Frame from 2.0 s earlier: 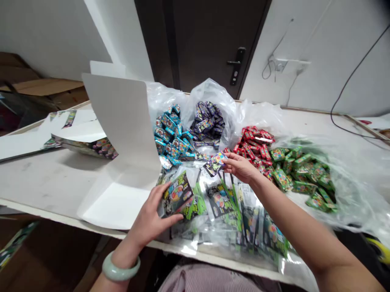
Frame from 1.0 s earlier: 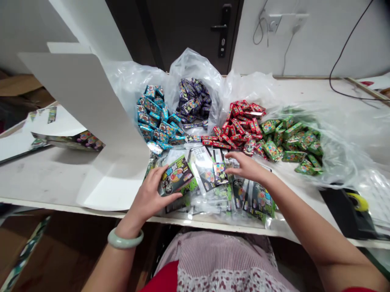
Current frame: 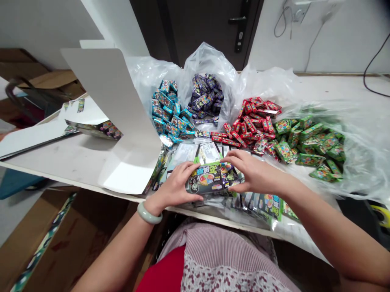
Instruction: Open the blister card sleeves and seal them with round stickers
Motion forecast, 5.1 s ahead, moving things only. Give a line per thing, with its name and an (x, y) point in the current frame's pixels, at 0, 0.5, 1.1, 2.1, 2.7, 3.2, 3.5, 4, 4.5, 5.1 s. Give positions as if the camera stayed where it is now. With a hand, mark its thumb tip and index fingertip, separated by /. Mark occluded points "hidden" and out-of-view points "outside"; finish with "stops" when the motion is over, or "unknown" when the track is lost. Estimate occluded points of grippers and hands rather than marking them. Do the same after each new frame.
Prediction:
clear sleeve with printed card: (206, 178) (202, 172) (173, 169) (188, 167) (197, 175) (201, 178) (202, 174) (215, 195) (216, 207) (213, 207)
blue candy pack: hidden hidden (177, 123) (222, 164) (224, 171) (223, 175) (216, 169) (224, 172) (216, 183) (215, 188)
left hand: (203, 199)/(202, 164) (202, 194)/(197, 160) (178, 189)/(165, 158) (193, 183)/(186, 157) (197, 194)/(194, 161) (200, 201)/(198, 164) (200, 191)/(193, 161) (210, 188)/(203, 165) (209, 186)/(210, 183) (212, 184)/(209, 183)
right hand: (229, 188)/(219, 163) (222, 172)/(214, 162) (177, 124)/(182, 126) (224, 168)/(224, 151) (229, 183)/(218, 162) (230, 186)/(217, 167) (219, 184)/(219, 163) (236, 179)/(245, 168) (231, 187)/(226, 187) (220, 185)/(223, 186)

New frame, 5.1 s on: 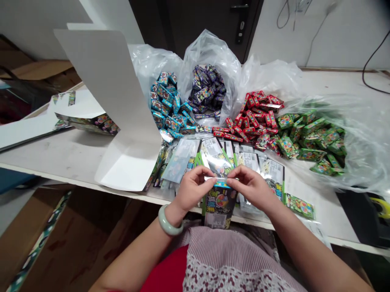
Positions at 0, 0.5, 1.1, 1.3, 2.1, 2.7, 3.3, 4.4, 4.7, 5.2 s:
clear sleeve with printed card: (219, 204) (217, 207) (217, 205) (217, 206) (219, 198) (223, 200) (226, 201) (129, 146) (139, 162) (142, 162)
blue candy pack: (221, 184) (217, 185) (218, 184) (215, 186) (227, 177) (231, 177) (228, 177) hidden hidden hidden
round clear sticker: hidden hidden hidden hidden hidden (313, 182) (227, 176) hidden hidden hidden
left hand: (217, 180)/(214, 179) (214, 182)/(210, 184) (209, 190)/(211, 187) (210, 191)/(210, 178) (215, 179)/(216, 176) (222, 180)/(221, 176) (222, 180)/(223, 180) (107, 165)/(101, 152) (134, 173)/(141, 163) (147, 182)/(145, 160)
right hand: (226, 181)/(229, 181) (226, 191)/(224, 188) (229, 190)/(225, 186) (230, 192)/(226, 191) (302, 177)/(295, 174) (312, 180)/(308, 184) (228, 175)/(231, 178) (228, 171)/(225, 171) (215, 187)/(214, 188) (185, 169)/(184, 169)

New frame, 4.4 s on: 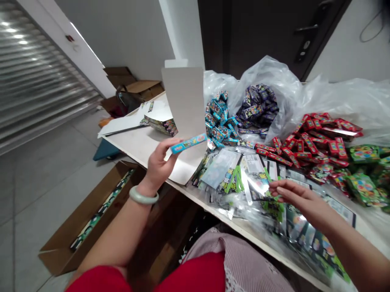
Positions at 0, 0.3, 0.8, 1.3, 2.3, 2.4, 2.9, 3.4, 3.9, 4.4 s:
clear sleeve with printed card: (189, 144) (186, 158) (187, 159) (187, 155) (189, 151) stops
clear sleeve with printed card: (219, 169) (219, 169) (219, 169) (219, 169) (219, 169) (216, 170) (238, 164) (237, 212) (226, 223) (217, 229)
left hand: (179, 154)/(178, 144) (183, 166)/(189, 159) (190, 176)/(192, 158) (194, 164)/(197, 154) (188, 157)/(189, 152) (194, 159)/(195, 153) (215, 169)/(214, 161) (240, 188)/(242, 187) (235, 201)/(237, 204) (224, 203)/(227, 205)
right hand: (276, 188)/(269, 188) (257, 201)/(254, 202) (226, 175)/(224, 174) (197, 170)/(197, 171) (225, 168)/(227, 148) (228, 163)/(230, 147) (262, 148)/(261, 149) (287, 185)/(276, 191) (248, 193)/(250, 183) (240, 202)/(240, 186)

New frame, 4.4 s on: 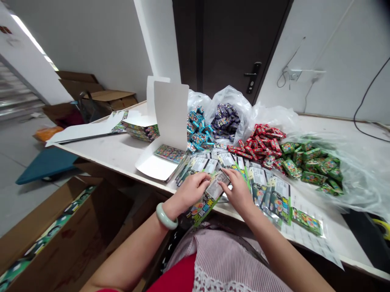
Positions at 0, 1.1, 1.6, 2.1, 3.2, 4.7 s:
clear sleeve with printed card: (206, 200) (149, 161) (109, 138) (160, 121) (175, 153) (240, 151)
left hand: (209, 181)/(211, 184) (186, 180)/(193, 168) (168, 177)/(178, 168) (197, 163)/(204, 154) (204, 169)/(207, 167) (220, 170)/(221, 173)
right hand: (220, 181)/(220, 169) (200, 182)/(200, 175) unknown

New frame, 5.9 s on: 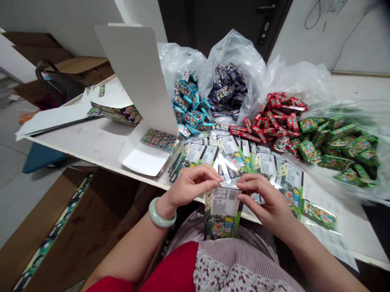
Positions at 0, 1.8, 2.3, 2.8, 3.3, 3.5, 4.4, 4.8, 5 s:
clear sleeve with printed card: (223, 213) hidden (232, 205) (228, 204) (203, 167) (209, 160) (232, 190) (232, 182) (232, 179)
green candy pack: hidden hidden hidden hidden (307, 143) (309, 148) (245, 164) (246, 188) (247, 189)
round clear sticker: hidden (321, 190) (233, 174) (228, 175) hidden hidden hidden hidden hidden
right hand: (241, 196)/(237, 191) (323, 186)/(317, 187) (235, 174)/(238, 179) (227, 173)/(230, 174) (301, 142)/(298, 140) (314, 151)/(320, 147) (248, 192)/(245, 181) (246, 200)/(236, 168) (246, 201)/(239, 168)

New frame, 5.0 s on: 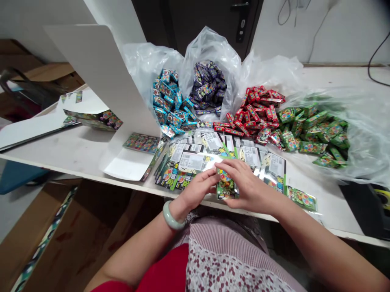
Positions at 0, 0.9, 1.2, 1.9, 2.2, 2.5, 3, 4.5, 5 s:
clear sleeve with printed card: (213, 175) (215, 164) (209, 163) (211, 170) (206, 165) (202, 161) (197, 156) (215, 167) (200, 163)
green candy pack: (225, 183) (250, 156) (237, 163) (235, 169) hidden hidden hidden hidden hidden
red candy pack: hidden hidden hidden (266, 131) (266, 131) (263, 132) (245, 148) (240, 162) hidden
left hand: (222, 175)/(226, 172) (208, 179)/(216, 150) (203, 179)/(208, 147) (203, 186)/(207, 155) (202, 178)/(203, 150) (200, 173)/(199, 146) (197, 172)/(194, 144) (210, 188)/(212, 153) (200, 181)/(197, 149)
right hand: (227, 195)/(215, 163) (246, 168)/(248, 146) (237, 173)/(231, 152) (228, 186)/(226, 155) (250, 144)/(248, 138) (260, 134)/(268, 126) (246, 146)/(245, 136) (235, 187)/(226, 152) (231, 146)/(228, 139)

